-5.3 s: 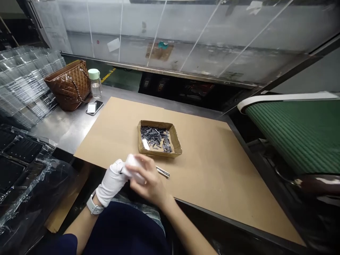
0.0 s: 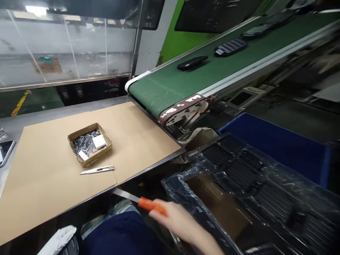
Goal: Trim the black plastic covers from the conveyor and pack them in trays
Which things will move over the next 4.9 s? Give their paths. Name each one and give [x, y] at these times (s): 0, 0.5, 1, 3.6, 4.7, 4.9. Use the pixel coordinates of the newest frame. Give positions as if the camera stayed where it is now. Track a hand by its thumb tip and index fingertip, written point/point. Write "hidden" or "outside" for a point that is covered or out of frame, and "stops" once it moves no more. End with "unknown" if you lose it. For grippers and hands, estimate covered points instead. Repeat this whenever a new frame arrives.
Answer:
black ribbed plastic cover: hidden [76, 220] outside hidden hidden hidden
black ribbed plastic cover: [192, 63] [192, 63] [192, 63] [207, 52] [23, 138] [32, 130]
orange long-nozzle lighter: [144, 203] [173, 222] outside hidden hidden hidden

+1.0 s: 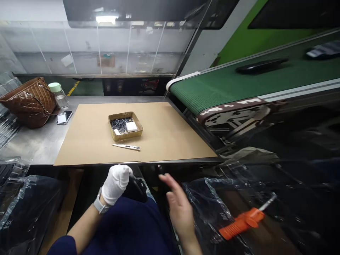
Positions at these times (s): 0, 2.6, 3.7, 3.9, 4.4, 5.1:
black ribbed plastic cover: [260, 67] [290, 53] [100, 103] [104, 99] [105, 106] [97, 116]
left hand: [126, 163]/[128, 176] [329, 36]/[327, 53] unknown
right hand: [171, 190]/[168, 174] outside [116, 88]/[114, 88] [114, 89]/[109, 95] [108, 108]/[101, 103] [115, 96]/[112, 99]

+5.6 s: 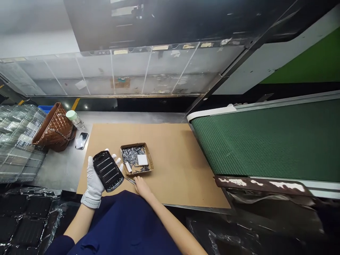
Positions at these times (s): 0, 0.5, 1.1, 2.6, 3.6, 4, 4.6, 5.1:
black ribbed plastic cover: [108, 171] [116, 172] [129, 175] [133, 173] [120, 186] [119, 182] [120, 178] [112, 164]
white sponge block: [142, 159] [142, 159] [142, 159] [142, 159] [140, 160] [121, 172] [126, 166] [126, 165]
silver utility knife: [131, 181] [132, 172] [133, 166] [139, 167] [154, 186] stops
left hand: [91, 157]/[107, 150] [98, 158]/[110, 147] [112, 161]/[123, 148] [116, 164]/[122, 153] [122, 178]/[119, 177] [125, 178]/[124, 182] [123, 175]/[124, 179] [106, 159]/[107, 156]
right hand: [137, 188]/[133, 184] [134, 180]/[129, 166] [133, 169]/[127, 154] [137, 169]/[131, 152] [137, 160]/[139, 154] [125, 181]/[117, 174] [126, 178]/[117, 170] [127, 169]/[124, 157]

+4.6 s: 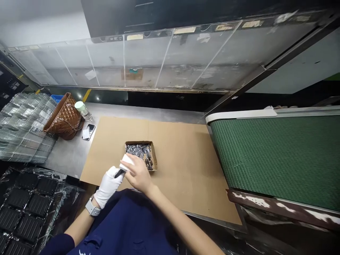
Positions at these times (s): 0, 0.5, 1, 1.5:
black ribbed plastic cover: [120, 173] [113, 159] [116, 163] [119, 167]
white sponge block: [126, 162] [128, 162] [123, 165] [137, 159]
left hand: [123, 171]/[124, 174] [107, 153]/[109, 150] unknown
right hand: [126, 174]/[117, 165] [128, 166]/[127, 154] [126, 171]/[121, 161] [147, 176]/[150, 169]

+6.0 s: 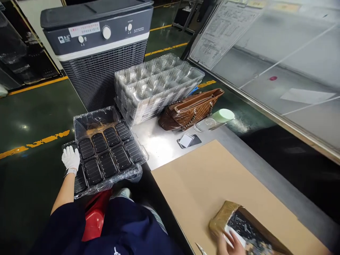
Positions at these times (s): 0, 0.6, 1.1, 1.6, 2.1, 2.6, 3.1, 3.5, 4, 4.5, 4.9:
clear tray of black covers: [102, 157] [110, 154] [83, 178] [83, 178] [83, 178] [83, 178] [83, 178] hidden hidden hidden hidden
empty clear plastic tray: [158, 76] [162, 76] [162, 76] [169, 63] [133, 116] [106, 160] [101, 155] [123, 159] stops
left hand: [76, 150]/[71, 146] [94, 182]/[91, 177] [96, 189]/[95, 184] [106, 156]/[105, 152] [98, 149]/[88, 145] [69, 180]/[67, 175] [67, 175]/[58, 173] [174, 221]/[169, 208] outside outside unknown
right hand: [213, 216]/[219, 212] [134, 104]/[138, 104] [138, 84]/[144, 89] [142, 61]/[149, 70] [125, 149]/[122, 140] [140, 148]/[141, 145] [153, 151]/[151, 150] outside unknown

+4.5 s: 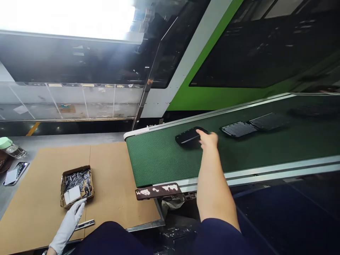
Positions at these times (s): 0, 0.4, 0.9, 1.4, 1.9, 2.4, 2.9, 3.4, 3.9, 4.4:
black ribbed plastic cover: [191, 137] [56, 192] [13, 192] outside outside outside outside outside outside outside
silver utility knife: [84, 225] [84, 225] [84, 225] [84, 225] [84, 225] [80, 209] [39, 190] [40, 189] [42, 185] [37, 189]
left hand: [86, 206]/[87, 202] [76, 178]/[93, 175] [44, 189]/[55, 173] [21, 192]/[26, 175] [26, 182]/[28, 171] outside/[17, 180] outside/[10, 175] outside/[9, 175] outside/[13, 174] outside/[12, 176]
right hand: [194, 128]/[197, 125] [86, 214]/[76, 214] [47, 205]/[67, 178] [48, 196]/[45, 193] [74, 175]/[67, 178] [70, 211]/[70, 211] [8, 202]/[4, 185] [8, 199]/[2, 183] [13, 192]/[12, 177] [5, 197]/[10, 180]

